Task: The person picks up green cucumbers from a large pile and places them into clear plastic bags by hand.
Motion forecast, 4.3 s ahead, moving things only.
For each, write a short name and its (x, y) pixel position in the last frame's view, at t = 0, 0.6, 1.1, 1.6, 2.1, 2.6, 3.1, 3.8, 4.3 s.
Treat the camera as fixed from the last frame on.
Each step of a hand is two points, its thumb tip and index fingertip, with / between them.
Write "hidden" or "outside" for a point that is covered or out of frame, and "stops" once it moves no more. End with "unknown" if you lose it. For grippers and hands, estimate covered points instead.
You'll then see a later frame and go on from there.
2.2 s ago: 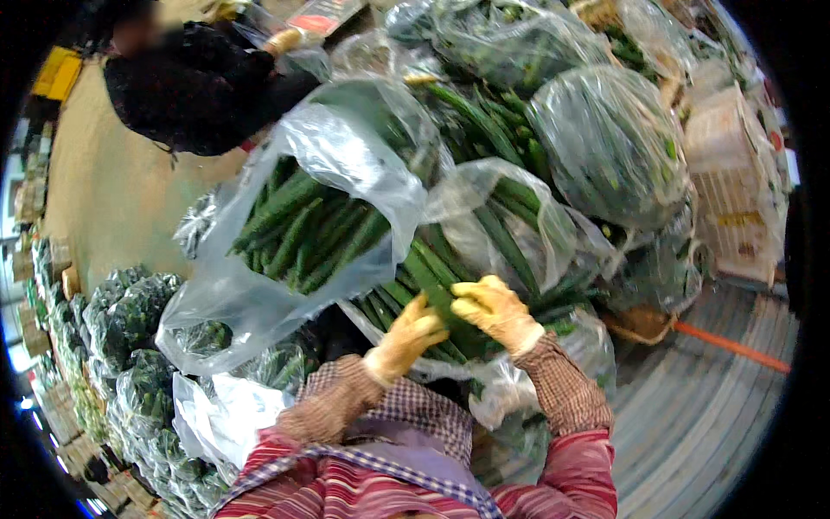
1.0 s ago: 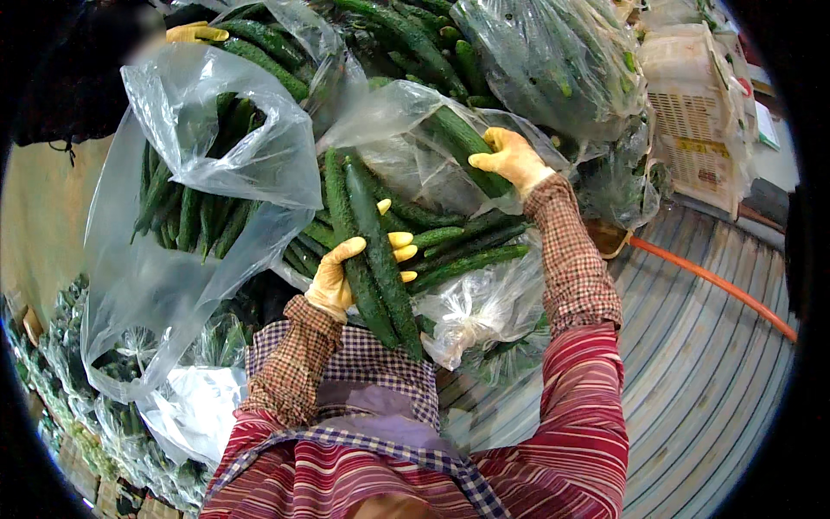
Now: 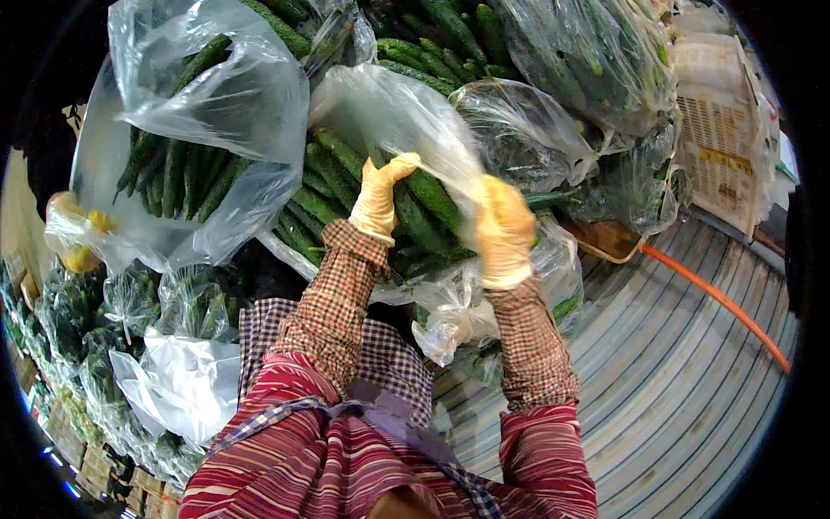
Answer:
bunch of green cucumbers: (412, 208) (128, 209) (242, 185) (195, 77) hidden hidden hidden hidden hidden
clear plastic bag of cucumbers: (195, 143) (195, 143) (197, 99) (220, 81) (175, 101) (175, 101) hidden hidden hidden
open clear plastic bag of cucumbers: (396, 162) (406, 199) (406, 199) (406, 199) (412, 186) (399, 181) (398, 180) (375, 186) (373, 193)
slender green cucumber: hidden hidden hidden (399, 224) (399, 224) (399, 224) (414, 226) (427, 140) (427, 140)
green cucumber: hidden hidden hidden hidden hidden hidden hidden (297, 230) (389, 180)
left hand: (406, 164)/(406, 147) (40, 218)/(140, 77) (155, 161)/(223, 112) (168, 132)/(168, 127) (362, 152)/(381, 132) (253, 211)/(241, 212) (269, 258)/(260, 245) (312, 273)/(312, 268) (294, 257)/(303, 253)
right hand: (484, 193)/(484, 177) (275, 67)/outside outside outside (497, 144)/(509, 114) (499, 197)/(496, 176) (391, 235)/(385, 204) (330, 262)/(328, 228) (417, 221)/(429, 197)

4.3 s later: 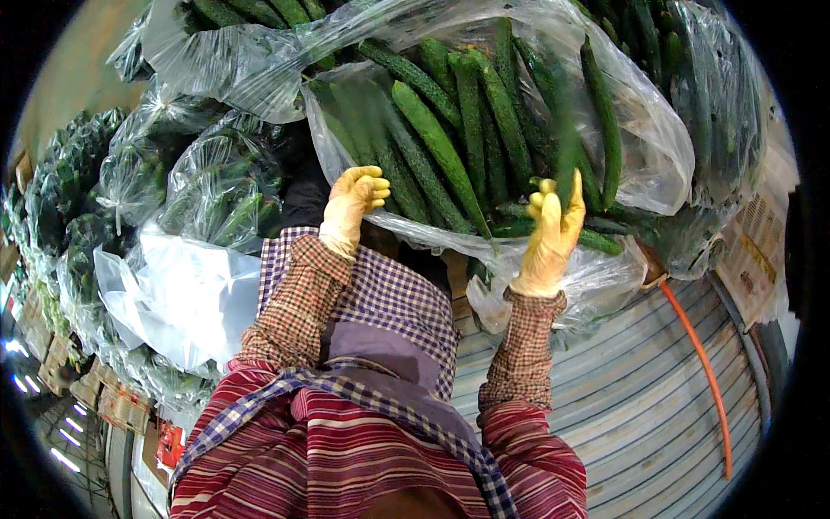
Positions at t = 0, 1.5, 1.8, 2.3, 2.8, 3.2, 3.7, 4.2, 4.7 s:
open clear plastic bag of cucumbers: (486, 136) (493, 141) (500, 137) (497, 134) (488, 120) (495, 124) (481, 120) stops
green cucumber: (568, 149) (616, 117) stops
bunch of green cucumbers: hidden (328, 172) (312, 197) (308, 188) (286, 185) (293, 164) (258, 194) (286, 183) (365, 152)
handful of green cucumbers: hidden hidden hidden (408, 130) (421, 145) (463, 112) hidden hidden hidden
dark green cucumber: hidden hidden hidden hidden hidden hidden (413, 139) (417, 155) (427, 148)
left hand: (370, 175)/(379, 173) (351, 170)/(350, 161) (336, 220)/(345, 201) (340, 222)/(344, 203) (314, 200)/(313, 189) (320, 179)/(314, 161) (241, 246)/(289, 164) (249, 217)/(318, 148) (347, 168)/(391, 127)
right hand: (550, 193)/(561, 172) (402, 195)/(410, 164) (413, 207)/(429, 173) (373, 178)/(433, 133) (393, 196)/(443, 145) (442, 157)/(452, 87) (313, 247)/(340, 177) (415, 219)/(427, 191) (418, 219)/(434, 190)

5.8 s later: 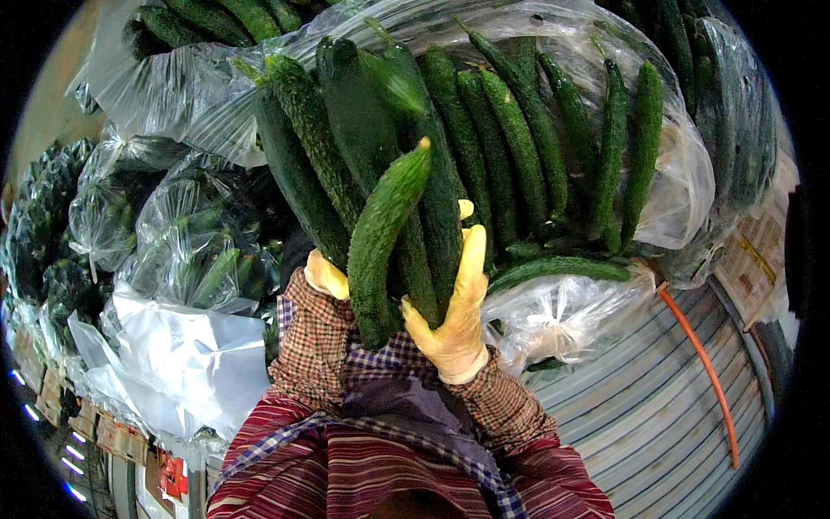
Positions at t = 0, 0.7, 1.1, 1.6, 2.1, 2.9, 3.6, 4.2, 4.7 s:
bunch of green cucumbers: (370, 188) (331, 174) (231, 261) (216, 239) (157, 286) (283, 156) hidden hidden hidden
left hand: (321, 273)/(376, 170) (351, 197)/(411, 130) (215, 284)/(274, 186) (239, 275)/(301, 189) (187, 295)/(222, 228) (264, 261)/(304, 163) unknown
right hand: (410, 299)/(480, 225) (354, 317)/(346, 272) (317, 362)/(317, 335) (418, 239)/(413, 225) (388, 233)/(401, 209) (308, 273)/(376, 116) unknown

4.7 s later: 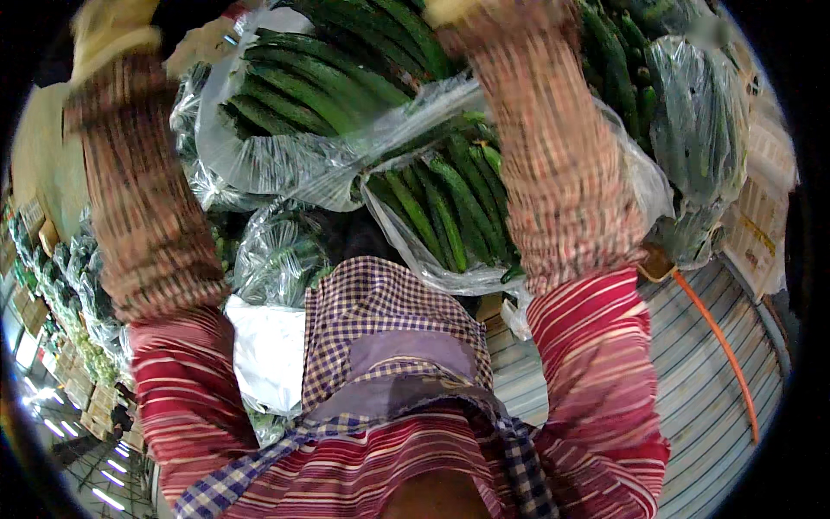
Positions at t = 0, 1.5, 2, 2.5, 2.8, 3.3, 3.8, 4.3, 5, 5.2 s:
open clear plastic bag of cucumbers: (467, 208) (505, 186) (512, 186) (506, 205) stops
bunch of green cucumbers: hidden (451, 204) (557, 224) (483, 235) (375, 252) (364, 253) (375, 261) (349, 266) (365, 262) (372, 253)
green cucumber: hidden hidden hidden hidden (454, 238) (428, 230) (404, 250) (359, 269) (378, 265) (397, 252)
green cucumber: hidden hidden hidden hidden (461, 205) (461, 205) (461, 205) (463, 206) (549, 221) (549, 221)
dark green cucumber: hidden hidden hidden hidden hidden hidden hidden hidden (456, 195) (473, 214)
right hand: outside (441, 221)/(435, 173) (632, 211)/(605, 162) (505, 178)/(512, 153) (507, 226)/(501, 210) (433, 264)/(437, 231) (417, 328)/(425, 284) (476, 245)/(491, 216) (456, 246)/(472, 211) (479, 270)/(484, 233)

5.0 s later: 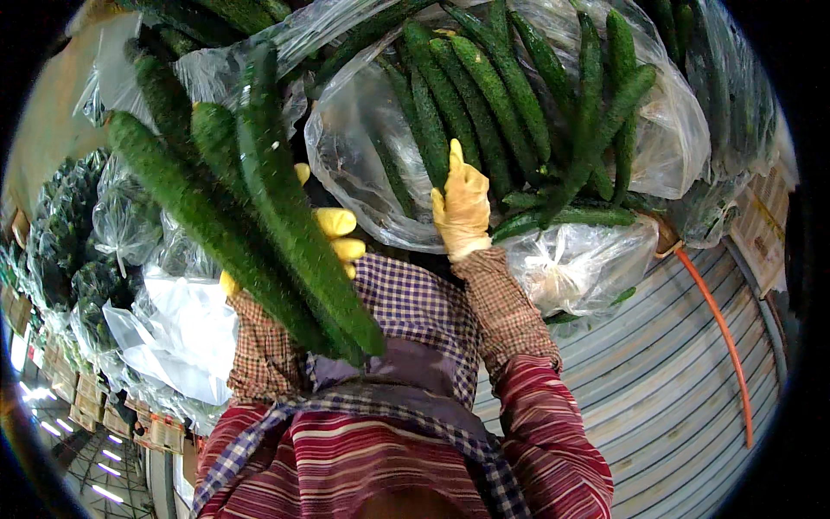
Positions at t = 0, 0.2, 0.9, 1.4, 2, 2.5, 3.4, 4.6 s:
bunch of green cucumbers: (253, 208) (288, 196) (312, 174) (271, 193) (309, 186) (352, 181) outside hidden
green cucumber: (288, 214) (328, 194) (354, 177) (308, 191) (346, 183) (394, 182) hidden hidden
dark green cucumber: (432, 127) (455, 147) (601, 134) (531, 121) hidden hidden hidden hidden
dark green cucumber: hidden hidden hidden (444, 106) (459, 118) (478, 182) outside hidden
left hand: (228, 288)/(317, 170) (247, 243)/(334, 157) (281, 214)/(361, 142) (237, 237)/(309, 146) (274, 211)/(340, 140) (313, 211)/(397, 146) outside unknown
right hand: (430, 194)/(454, 146) (464, 227)/(472, 173) (560, 194)/(615, 166) (457, 197)/(482, 160) (507, 200)/(478, 184) (538, 303)/(482, 266) outside unknown

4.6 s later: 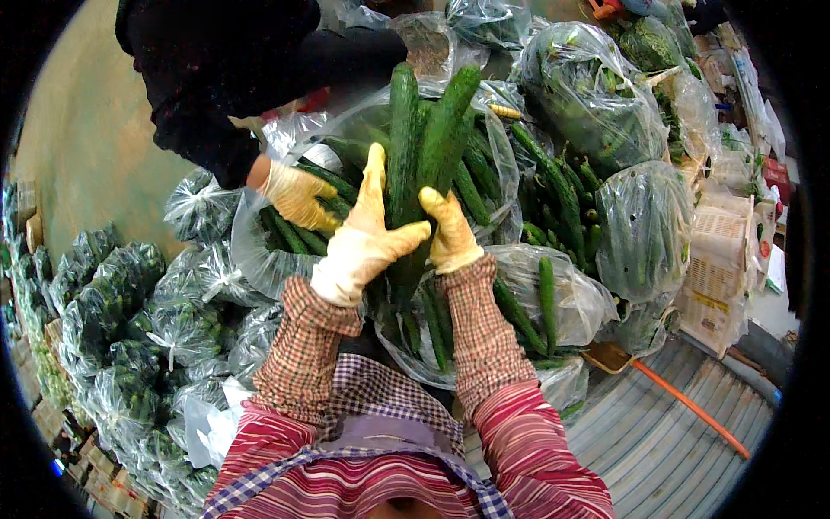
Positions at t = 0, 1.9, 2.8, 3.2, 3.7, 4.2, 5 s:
open clear plastic bag of cucumbers: (519, 305) (519, 305) (509, 351) (490, 322) (482, 327) (484, 316) (484, 316)
dark green cucumber: hidden hidden hidden (460, 314) (518, 347) (393, 335) (360, 345)
dark green cucumber: hidden hidden hidden hidden hidden (452, 302) (545, 291)
left hand: (419, 226)/(374, 150) (387, 336)/(360, 333) (421, 382)/(418, 376) (372, 328)/(376, 321) (384, 340)/(368, 316) (407, 351)/(410, 339) (378, 356)/(380, 342)
right hand: (426, 191)/(413, 159) (482, 349)/(464, 343) (431, 359)/(424, 345) (453, 333)/(448, 332) (534, 341)/(519, 321) (453, 338)/(473, 315) (513, 339)/(531, 324)

